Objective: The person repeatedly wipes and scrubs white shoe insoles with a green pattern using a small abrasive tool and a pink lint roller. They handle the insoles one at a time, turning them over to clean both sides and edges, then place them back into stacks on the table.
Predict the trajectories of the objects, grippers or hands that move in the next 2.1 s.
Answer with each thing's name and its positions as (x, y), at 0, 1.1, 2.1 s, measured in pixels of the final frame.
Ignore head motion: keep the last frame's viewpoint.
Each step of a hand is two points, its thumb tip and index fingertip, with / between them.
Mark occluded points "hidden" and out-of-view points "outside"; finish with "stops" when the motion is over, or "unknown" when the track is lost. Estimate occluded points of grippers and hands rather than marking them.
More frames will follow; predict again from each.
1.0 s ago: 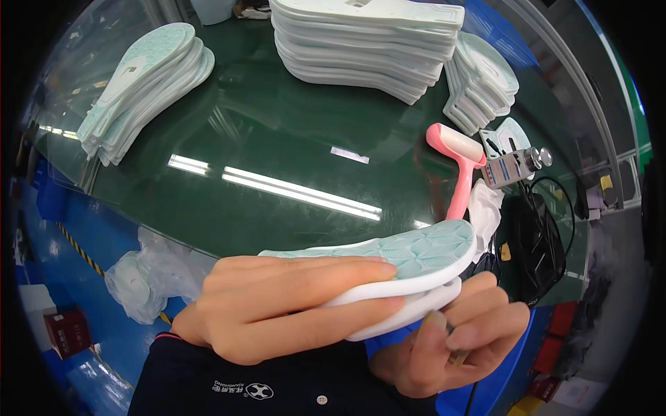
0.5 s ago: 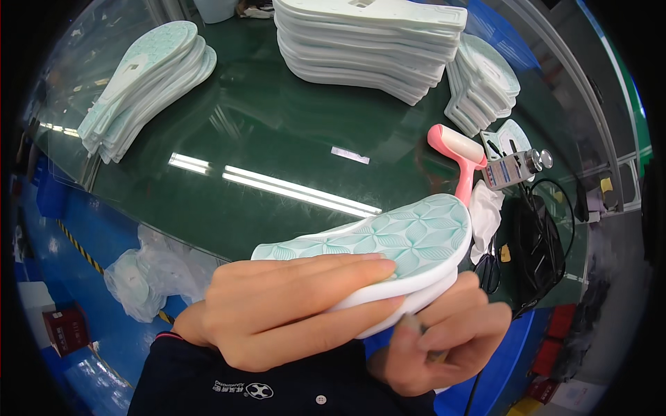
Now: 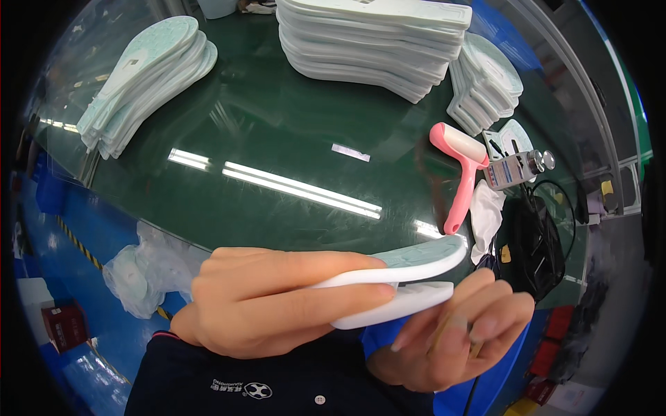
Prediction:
left hand: (336, 301)/(371, 285) (362, 305)/(390, 289) (337, 303)/(363, 279)
right hand: (422, 317)/(481, 309) (371, 325)/(418, 338) (447, 337)/(487, 339)

